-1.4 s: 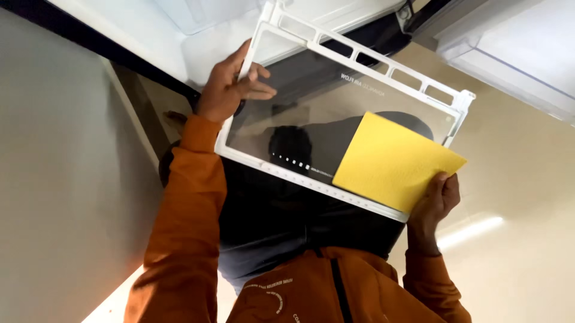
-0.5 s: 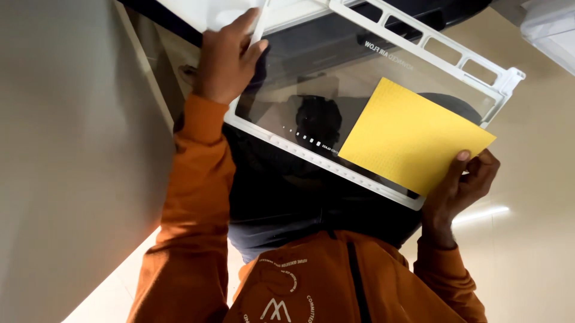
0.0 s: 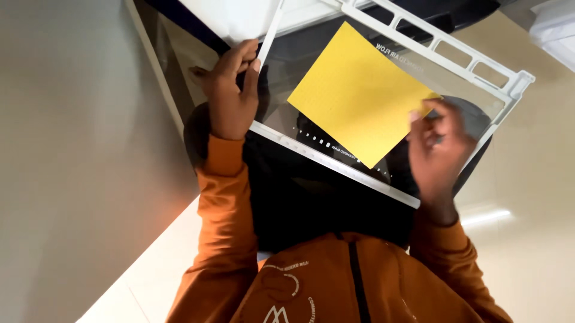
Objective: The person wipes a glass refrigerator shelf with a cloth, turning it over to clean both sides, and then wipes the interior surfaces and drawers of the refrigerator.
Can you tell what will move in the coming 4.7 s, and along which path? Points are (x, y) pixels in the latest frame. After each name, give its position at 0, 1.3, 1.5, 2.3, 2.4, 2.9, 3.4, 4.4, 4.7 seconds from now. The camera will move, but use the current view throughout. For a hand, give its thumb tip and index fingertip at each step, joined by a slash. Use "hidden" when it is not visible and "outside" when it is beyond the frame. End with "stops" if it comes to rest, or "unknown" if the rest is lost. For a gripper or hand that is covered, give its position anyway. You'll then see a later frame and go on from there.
glass refrigerator shelf with white frame: (379, 94) (380, 102) (378, 108) (378, 100) (384, 95) (377, 99) stops
yellow cleaning cloth: (361, 95) (321, 25) (333, 31) (354, 72) (320, 97) (430, 101) (411, 154) (441, 204) (389, 185)
left hand: (260, 61)/(255, 40) (257, 69)/(261, 52) (259, 67)/(258, 52) (260, 67)/(258, 54) (260, 66)/(259, 52) (260, 64)/(261, 51) (266, 64)/(267, 52) (270, 67)/(273, 54) (267, 65)/(273, 53)
right hand: (417, 113)/(430, 100) (300, 44)/(297, 3) (309, 60)/(290, 29) (331, 98)/(321, 69) (302, 122)/(282, 100) (400, 114)/(410, 79) (399, 179)/(395, 151) (427, 226)/(421, 203) (374, 201)/(374, 176)

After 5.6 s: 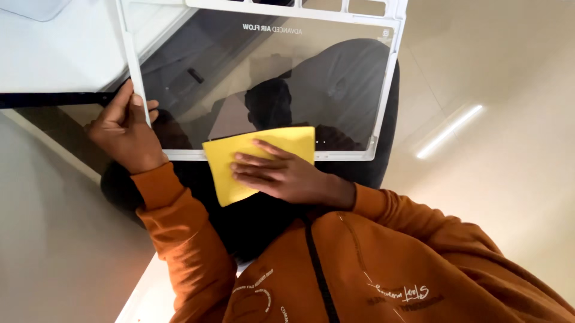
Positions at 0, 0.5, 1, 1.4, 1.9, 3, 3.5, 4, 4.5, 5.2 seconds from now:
glass refrigerator shelf with white frame: (266, 77) (270, 79) (268, 79) (270, 82) (272, 77) (279, 78) (274, 77) stops
yellow cleaning cloth: (259, 163) (265, 65) (169, 19) (221, 128) (247, 81) (215, 27) (222, 134) (223, 105) (348, 61) (383, 58)
left hand: (138, 93)/(132, 80) (130, 94)/(125, 81) (131, 99)/(129, 85) (128, 102)/(121, 87) (146, 139)/(137, 123) (155, 135)/(154, 132) (152, 135)/(151, 132) (139, 88)/(147, 87) (145, 90)/(150, 86) (143, 87)/(146, 82)
right hand: (258, 177)/(235, 168) (251, 86)/(224, 75) (192, 37)/(133, 30) (211, 148)/(186, 153) (251, 96)/(215, 94) (200, 54)/(168, 46) (220, 154)/(193, 158) (217, 131)/(185, 125) (328, 74)/(315, 46) (364, 76)/(354, 44)

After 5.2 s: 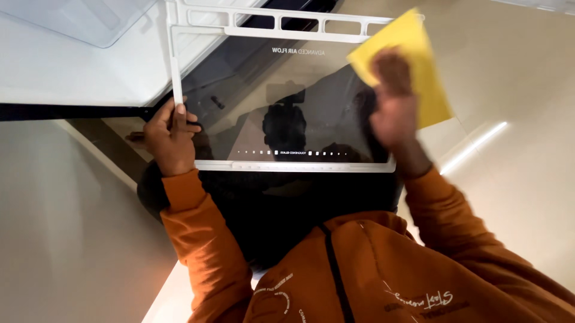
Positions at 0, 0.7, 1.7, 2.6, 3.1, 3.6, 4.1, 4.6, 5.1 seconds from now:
glass refrigerator shelf with white frame: (295, 94) (314, 91) (305, 89) (300, 91) (308, 91) (309, 93) (305, 87) (307, 93) (302, 91)
yellow cleaning cloth: (402, 74) (385, 63) (294, 92) (254, 147) (298, 77) (344, 95) (295, 146) (266, 132) (327, 75)
left hand: (181, 102)/(182, 97) (193, 140)/(189, 117) (193, 148)/(190, 131) (187, 145)/(191, 144) (191, 137)/(192, 138) (197, 150)/(192, 128) (196, 149)/(195, 132) (187, 136)/(192, 135) (193, 146)/(186, 129)
right hand: (384, 90)/(374, 61) (369, 71)/(347, 59) (283, 117)/(258, 97) (244, 169)/(223, 168) (292, 92)/(263, 74) (333, 118)/(305, 119) (291, 161)/(261, 164) (253, 153)/(234, 147) (302, 86)/(290, 72)

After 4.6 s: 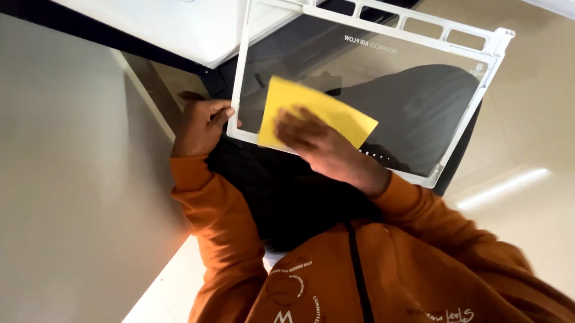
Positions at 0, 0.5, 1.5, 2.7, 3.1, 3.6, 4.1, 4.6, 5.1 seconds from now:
glass refrigerator shelf with white frame: (361, 85) (357, 83) (359, 85) (359, 83) (359, 79) (358, 85) (355, 86) (347, 84) (350, 77)
yellow cleaning cloth: (313, 118) (388, 69) (342, 110) (404, 107) (321, 74) (310, 125) (308, 136) (436, 86) (274, 20)
left hand: (234, 110)/(238, 110) (238, 121)/(234, 103) (234, 123)/(235, 108) (232, 114)/(236, 109) (238, 121)/(238, 99) (235, 119)/(236, 120) (231, 119)/(234, 113) stops
right hand: (294, 138)/(279, 128) (359, 78)/(350, 60) (325, 128)/(301, 118) (387, 122)/(357, 118) (315, 87)/(282, 79) (298, 149)/(278, 146) (293, 158)/(274, 150) (414, 100)/(406, 70) (260, 38)/(233, 9)

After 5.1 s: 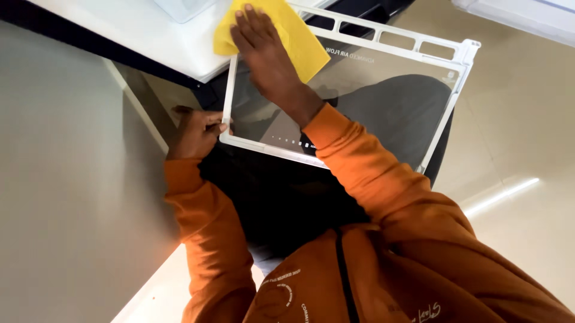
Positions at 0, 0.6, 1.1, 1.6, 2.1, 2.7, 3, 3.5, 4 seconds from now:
glass refrigerator shelf with white frame: (341, 92) (348, 96) (347, 100) (345, 100) (341, 97) (339, 95) (342, 93) (353, 99) (367, 97)
yellow cleaning cloth: (271, 38) (302, 139) (287, 93) (483, 73) (356, 100) (425, 89) (331, 122) (339, 96) (306, 67)
left hand: (227, 125)/(230, 123) (228, 126)/(232, 119) (231, 128)/(233, 128) (226, 129)/(230, 125) (225, 127)/(229, 123) (265, 100)/(265, 79) (276, 78)/(281, 56) (320, 110)/(310, 79) (336, 92)/(329, 78)
right hand: (258, 53)/(234, 27) (297, 158)/(268, 155) (276, 110)/(248, 103) (486, 92)/(473, 63) (336, 128)/(318, 105) (408, 91)/(393, 70) (312, 142)/(290, 128) (364, 96)/(360, 97) (428, 51)/(415, 57)

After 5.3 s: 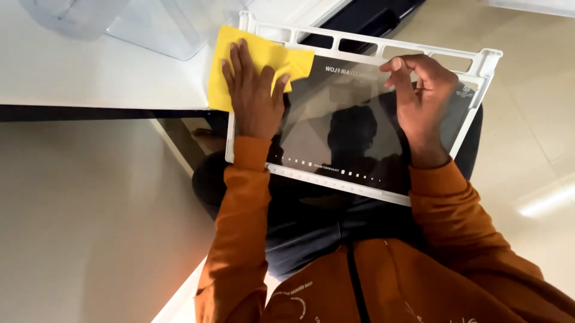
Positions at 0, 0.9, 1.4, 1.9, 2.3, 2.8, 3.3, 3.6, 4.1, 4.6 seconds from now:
yellow cleaning cloth: (254, 70) (272, 104) (264, 66) (311, 116) (301, 117) (265, 112) (288, 126) (358, 126) (328, 94) (301, 116)
left hand: (285, 74)/(272, 76) (306, 110)/(295, 105) (294, 64)/(284, 71) (344, 135)/(332, 131) (334, 133)/(328, 125) (294, 110)/(285, 108) (315, 128)/(307, 121) (383, 146)/(382, 131) (367, 110)/(357, 106) (324, 148)/(329, 121)
right hand: (397, 55)/(389, 63) (401, 61)/(393, 68) (407, 52)/(395, 66) (412, 53)/(394, 66) (412, 56)/(393, 70) (415, 53)/(395, 70) (457, 59)/(411, 70) (472, 53)/(420, 67) (475, 58)/(422, 73) (483, 56)/(426, 74)

